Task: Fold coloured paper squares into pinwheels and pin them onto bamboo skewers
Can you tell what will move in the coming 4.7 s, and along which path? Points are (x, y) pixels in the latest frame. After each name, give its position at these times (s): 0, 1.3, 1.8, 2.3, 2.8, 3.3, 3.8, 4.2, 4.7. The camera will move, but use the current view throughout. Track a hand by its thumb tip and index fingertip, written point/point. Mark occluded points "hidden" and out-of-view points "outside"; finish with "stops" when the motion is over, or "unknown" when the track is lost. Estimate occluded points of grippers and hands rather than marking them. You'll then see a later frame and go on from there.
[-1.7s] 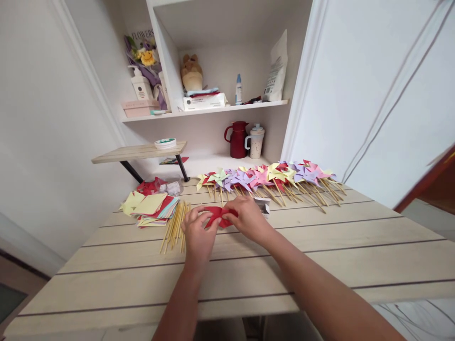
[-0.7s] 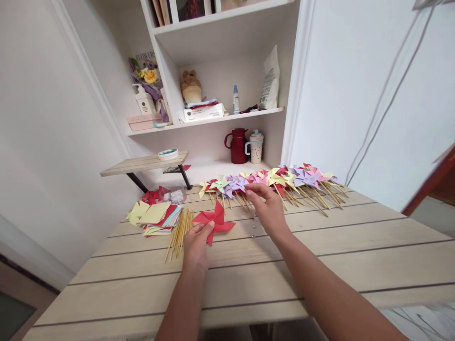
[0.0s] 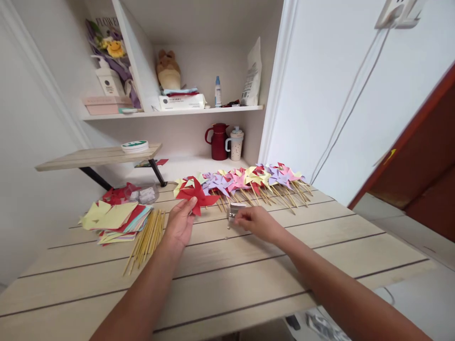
red paper pinwheel: (196, 197) (199, 204) stops
left hand: (198, 200)/(194, 199) (200, 205)/(197, 210) (201, 206)/(198, 211) stops
right hand: (240, 223)/(238, 228) (227, 242)/(230, 245) (228, 243)/(226, 245) (228, 243)/(228, 250) (229, 241)/(228, 247) (230, 240)/(230, 242) (228, 234)/(229, 236) (226, 243)/(229, 241) (228, 243)/(226, 240)

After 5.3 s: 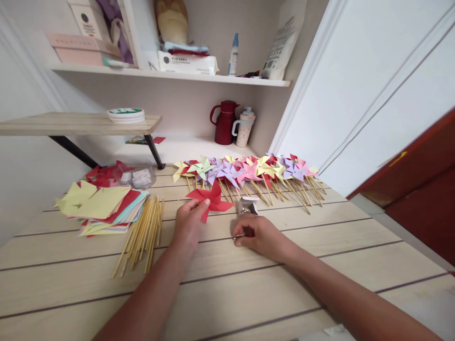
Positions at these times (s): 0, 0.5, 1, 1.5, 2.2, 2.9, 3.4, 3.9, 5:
red paper pinwheel: (210, 200) (210, 199) (211, 200) (210, 201) (204, 197) (215, 198) (214, 198) (214, 198) (220, 200)
silver thumbtack: (235, 239) (234, 238) (234, 239) (227, 226) (215, 205) (221, 209) stops
right hand: (237, 242)/(237, 239) (236, 242)/(236, 239) (236, 241)/(235, 242) (234, 235)/(235, 239) (217, 203)/(218, 207) (221, 206)/(224, 212) (221, 207)/(223, 213) (221, 207)/(223, 211) (224, 206)/(227, 214)

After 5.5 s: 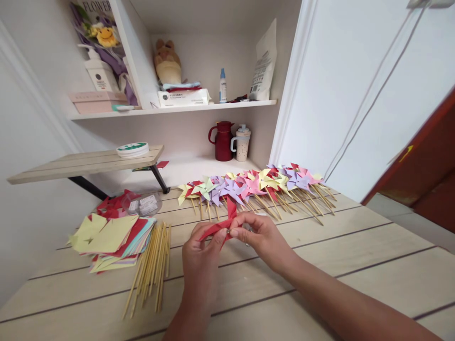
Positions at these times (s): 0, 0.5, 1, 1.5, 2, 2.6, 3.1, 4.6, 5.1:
red paper pinwheel: (225, 223) (226, 223) (229, 223) (233, 225) (233, 239) (238, 245) (238, 246) (243, 247) (242, 248)
left hand: (226, 228)/(224, 225) (224, 229)/(223, 225) (226, 229)/(225, 229) (226, 234)/(228, 231) (220, 242)/(224, 237) (226, 244)/(235, 242) (222, 246)/(235, 241) (130, 284)/(130, 286) (145, 273)/(136, 278)
right hand: (230, 231)/(234, 235) (230, 229)/(234, 232) (231, 228)/(236, 232) (232, 228)/(237, 198) (236, 230)/(236, 231) (239, 234)/(236, 234) (240, 236)/(235, 239) (240, 248)/(244, 243) (238, 250)/(241, 244)

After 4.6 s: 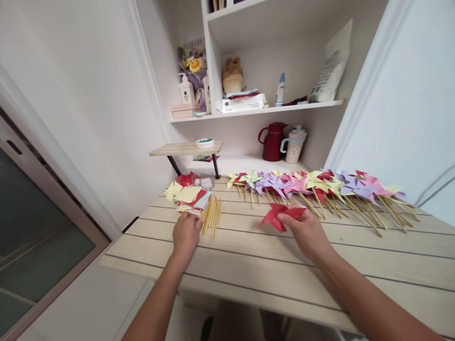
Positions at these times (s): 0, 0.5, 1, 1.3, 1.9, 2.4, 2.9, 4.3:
red paper pinwheel: (280, 216) (279, 217) (279, 216) (282, 212) (305, 198) (299, 194) (302, 193) (301, 228)
bamboo skewer: hidden hidden (203, 217) (207, 212) (266, 229) (276, 229) (279, 223) (272, 214)
left hand: (200, 220)/(198, 222) (207, 218)/(201, 219) (198, 220)/(199, 223) (203, 218)/(205, 221) (255, 233)/(257, 238) (270, 234)/(270, 238) (274, 224)/(280, 232) (269, 216)/(271, 216)
right hand: (277, 215)/(281, 215) (275, 215)/(278, 216) (276, 216)/(278, 215) (279, 212)/(281, 212) (303, 198)/(304, 198) (298, 198)/(300, 202) (301, 197)/(302, 198) (305, 224)/(297, 221)

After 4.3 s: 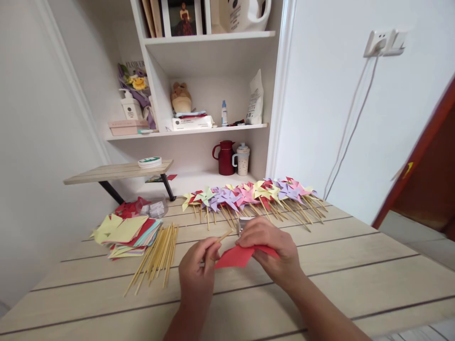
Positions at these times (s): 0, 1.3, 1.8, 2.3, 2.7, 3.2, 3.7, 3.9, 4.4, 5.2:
red paper pinwheel: (243, 254) (243, 253) (243, 252) (246, 252) (245, 257) (244, 257) (243, 258) (241, 258) (242, 251) (234, 244)
bamboo skewer: (220, 240) (225, 248) (227, 247) (228, 250) (228, 254) (228, 254) (226, 254) (225, 254) (228, 253) (219, 244)
left hand: (216, 244)/(220, 242) (223, 252)/(230, 254) (221, 254)/(231, 257) (223, 259)/(225, 252) (222, 259)/(225, 252) (222, 261)/(225, 250) (221, 258)/(223, 250) (220, 260)/(224, 250) (222, 260)/(226, 253) (208, 253)/(219, 243)
right hand: (246, 249)/(239, 246) (247, 249)/(238, 246) (246, 248)/(239, 245) (244, 244)/(245, 246) (243, 243)/(240, 242) (243, 245)/(239, 241) (242, 245)/(239, 238) (242, 244)/(238, 241) (244, 240)/(241, 241) (241, 235)/(236, 226)

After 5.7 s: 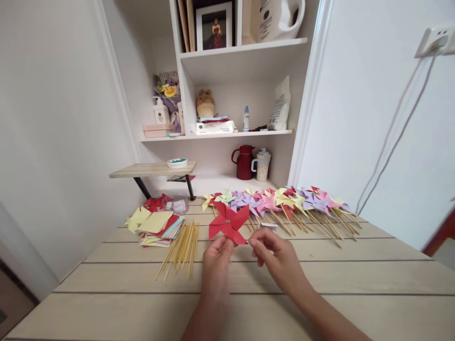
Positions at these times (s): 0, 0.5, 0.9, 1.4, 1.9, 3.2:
red paper pinwheel: (227, 223) (223, 222) (223, 223) (223, 223) (225, 218) (242, 184)
silver thumbtack: (227, 222) (222, 221) (223, 222) (223, 222) (225, 217) (242, 183)
bamboo skewer: (237, 249) (229, 254) (231, 256) (234, 253) (234, 246) (242, 208)
left hand: (236, 237)/(237, 234) (235, 238)/(235, 242) (237, 239)/(237, 243) (240, 241)/(236, 244) (241, 240)/(237, 238) (221, 234)/(229, 241)
right hand: (252, 239)/(253, 245) (229, 261)/(231, 265) (231, 255)/(236, 268) (231, 252)/(235, 266) (234, 246)/(235, 259) (240, 210)/(239, 220)

